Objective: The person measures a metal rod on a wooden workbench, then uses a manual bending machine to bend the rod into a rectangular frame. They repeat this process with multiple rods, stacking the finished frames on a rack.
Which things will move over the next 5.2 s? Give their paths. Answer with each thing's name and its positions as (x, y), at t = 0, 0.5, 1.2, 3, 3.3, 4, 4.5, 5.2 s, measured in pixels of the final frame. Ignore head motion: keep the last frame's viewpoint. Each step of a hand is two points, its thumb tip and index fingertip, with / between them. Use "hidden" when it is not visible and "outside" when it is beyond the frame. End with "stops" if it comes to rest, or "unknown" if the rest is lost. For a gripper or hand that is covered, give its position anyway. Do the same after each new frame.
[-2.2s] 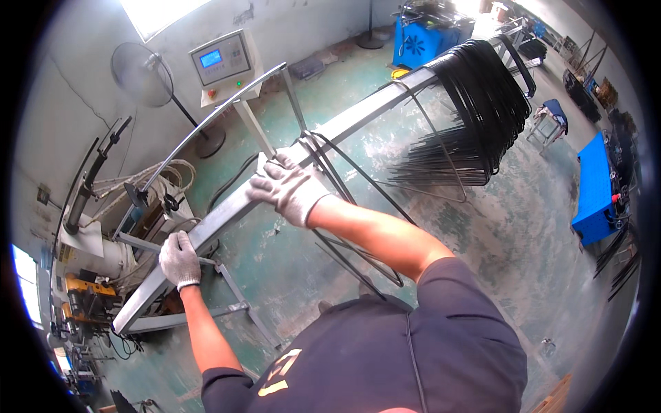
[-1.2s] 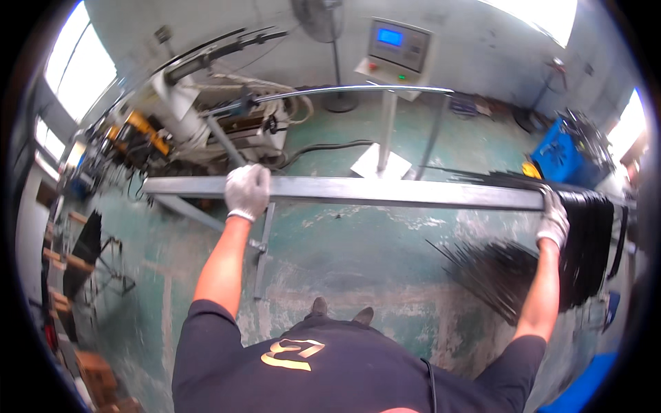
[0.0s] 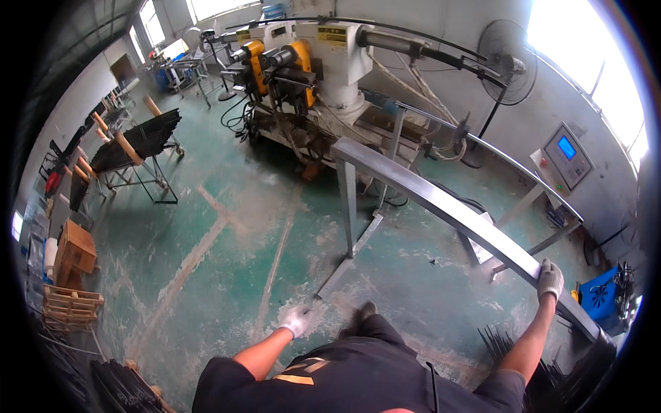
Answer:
metal hex key: hidden hidden hidden (350, 30) (352, 28) (374, 80) (467, 130) (494, 217)
left hand: (311, 311)/(312, 311) (304, 279)/(304, 281) (281, 209)/(283, 212) (312, 89)/(311, 89) (312, 83)/(311, 83) (311, 88)/(311, 87) (387, 107)/(390, 107) (434, 142)/(440, 138)
right hand: (547, 259)/(544, 270) (490, 227)/(492, 242) (403, 177)/(408, 195) (358, 30)/(361, 29) (357, 29)/(364, 31) (368, 82)/(372, 82) (458, 134)/(460, 139) (490, 222)/(493, 229)

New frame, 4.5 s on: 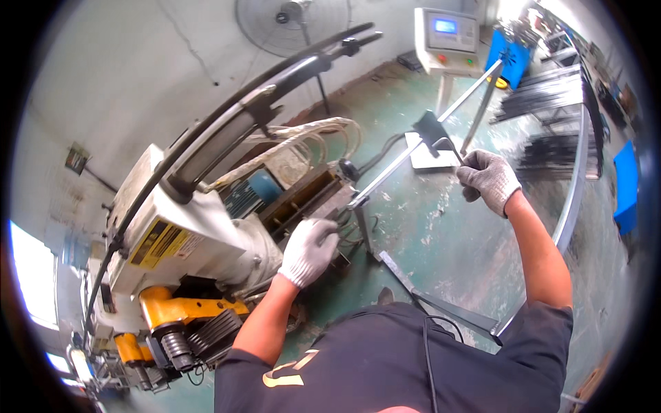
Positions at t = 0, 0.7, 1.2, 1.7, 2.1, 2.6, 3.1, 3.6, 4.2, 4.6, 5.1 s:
gray steel rack: (578, 186) (578, 186) (578, 186) (560, 219) (567, 208) (603, 239) (598, 115) stops
metal hex key: (458, 155) (515, 177) (531, 176) (509, 342) (509, 348) (505, 252) (483, 169) (456, 110) (412, 121) (405, 102) (364, 98)
left hand: (332, 236)/(330, 230) (385, 184)/(380, 172) (379, 182)/(375, 179) (386, 189)/(387, 190) (381, 193)/(380, 191) (379, 193)/(379, 191) (373, 190)/(371, 189) (370, 192)/(366, 193) (374, 194)/(369, 194) (376, 199)/(369, 196) (379, 127)/(376, 130)
right hand: (460, 173)/(463, 173) (523, 188)/(525, 186) (532, 186)/(536, 195) (508, 335)/(513, 340) (521, 345)/(518, 345) (555, 398)/(549, 404) (521, 279)/(520, 280) (459, 115)/(456, 111) (412, 120)/(412, 118) (405, 101)/(406, 100) (361, 80)/(356, 83)

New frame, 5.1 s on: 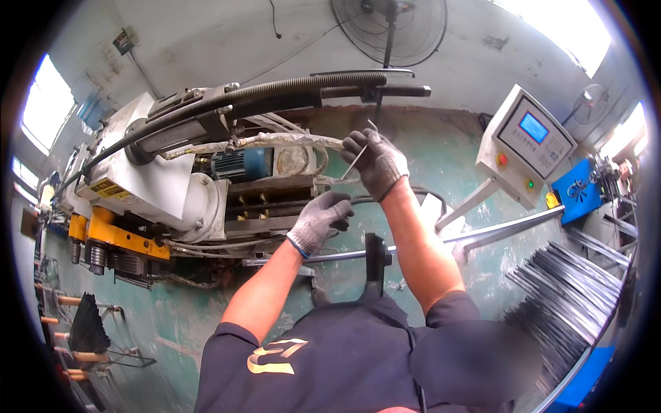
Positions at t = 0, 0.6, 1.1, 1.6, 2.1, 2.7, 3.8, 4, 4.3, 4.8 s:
metal hex key: (357, 156) (337, 125) (333, 119) (327, 115) (328, 118) (326, 118) hidden hidden hidden hidden
left hand: (343, 201)/(345, 198) (318, 125)/(317, 122) (307, 114)/(313, 114) (301, 108)/(308, 108) (304, 114)/(311, 114) (304, 113)/(309, 112) (322, 140)/(314, 130) (326, 150)/(318, 139) (316, 212)/(316, 203) (309, 237)/(307, 236)
right hand: (369, 132)/(362, 131) (363, 121)/(351, 123) (357, 113)/(345, 118) (353, 111)/(344, 118) (354, 111)/(350, 117) (351, 110)/(343, 120) (298, 110)/(299, 108) (298, 117)/(292, 115) (285, 126)/(276, 128) (283, 125)/(281, 127)

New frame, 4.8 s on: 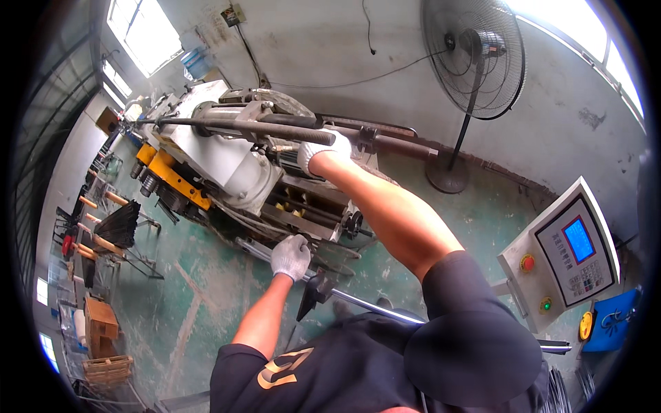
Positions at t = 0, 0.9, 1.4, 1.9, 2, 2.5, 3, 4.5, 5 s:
left hand: (304, 246)/(305, 245) (304, 243)/(303, 244) (303, 242)/(302, 243) (302, 247)/(302, 248) (304, 250)/(304, 251) (308, 188)/(314, 189) (322, 140)/(331, 145) (326, 151)/(336, 139) (327, 157)/(341, 141)
right hand: (307, 146)/(310, 147) (306, 142)/(314, 142) (304, 139)/(311, 143) (301, 143)/(307, 138) (306, 146)/(305, 138) (335, 164)/(332, 149) (351, 173)/(347, 147) (332, 147)/(345, 132) (359, 159)/(339, 139)

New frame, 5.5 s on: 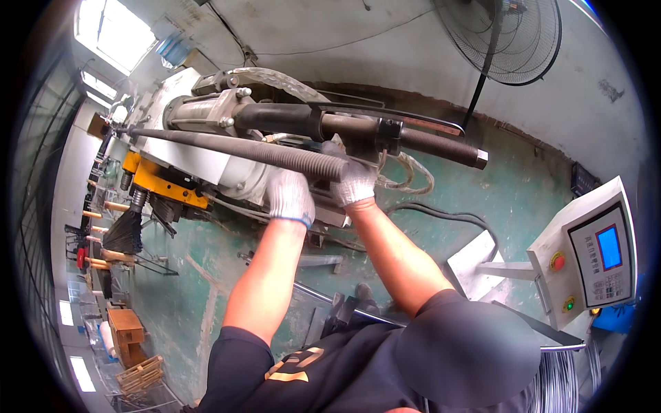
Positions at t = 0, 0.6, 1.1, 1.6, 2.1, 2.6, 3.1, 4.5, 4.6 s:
left hand: (304, 149)/(315, 144) (307, 144)/(317, 139) (350, 168)/(354, 154) (331, 196)/(331, 192) (292, 257)/(293, 255) (293, 260)/(293, 258) (294, 260)/(294, 260) (298, 255)/(299, 253) (300, 254)/(301, 252)
right hand: (322, 154)/(335, 133) (321, 151)/(328, 131) (334, 164)/(330, 149) (346, 156)/(341, 152) (345, 158)/(341, 157) (345, 163)/(351, 160) (346, 159)/(355, 162) (378, 158)/(370, 166) (374, 163)/(367, 170)

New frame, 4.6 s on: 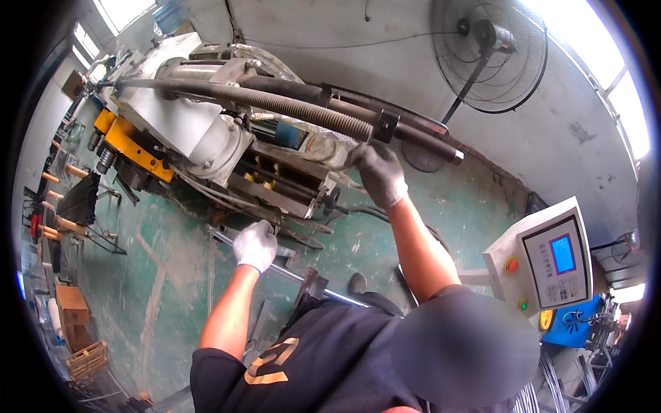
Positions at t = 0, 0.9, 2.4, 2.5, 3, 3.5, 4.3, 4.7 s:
metal hex key: (349, 162) (286, 227) (295, 218) stops
left hand: (269, 235)/(269, 233) (289, 229)/(285, 230) (298, 230)/(292, 232) stops
right hand: (361, 153)/(352, 159) (418, 139)/(403, 134) (409, 116)/(404, 119) stops

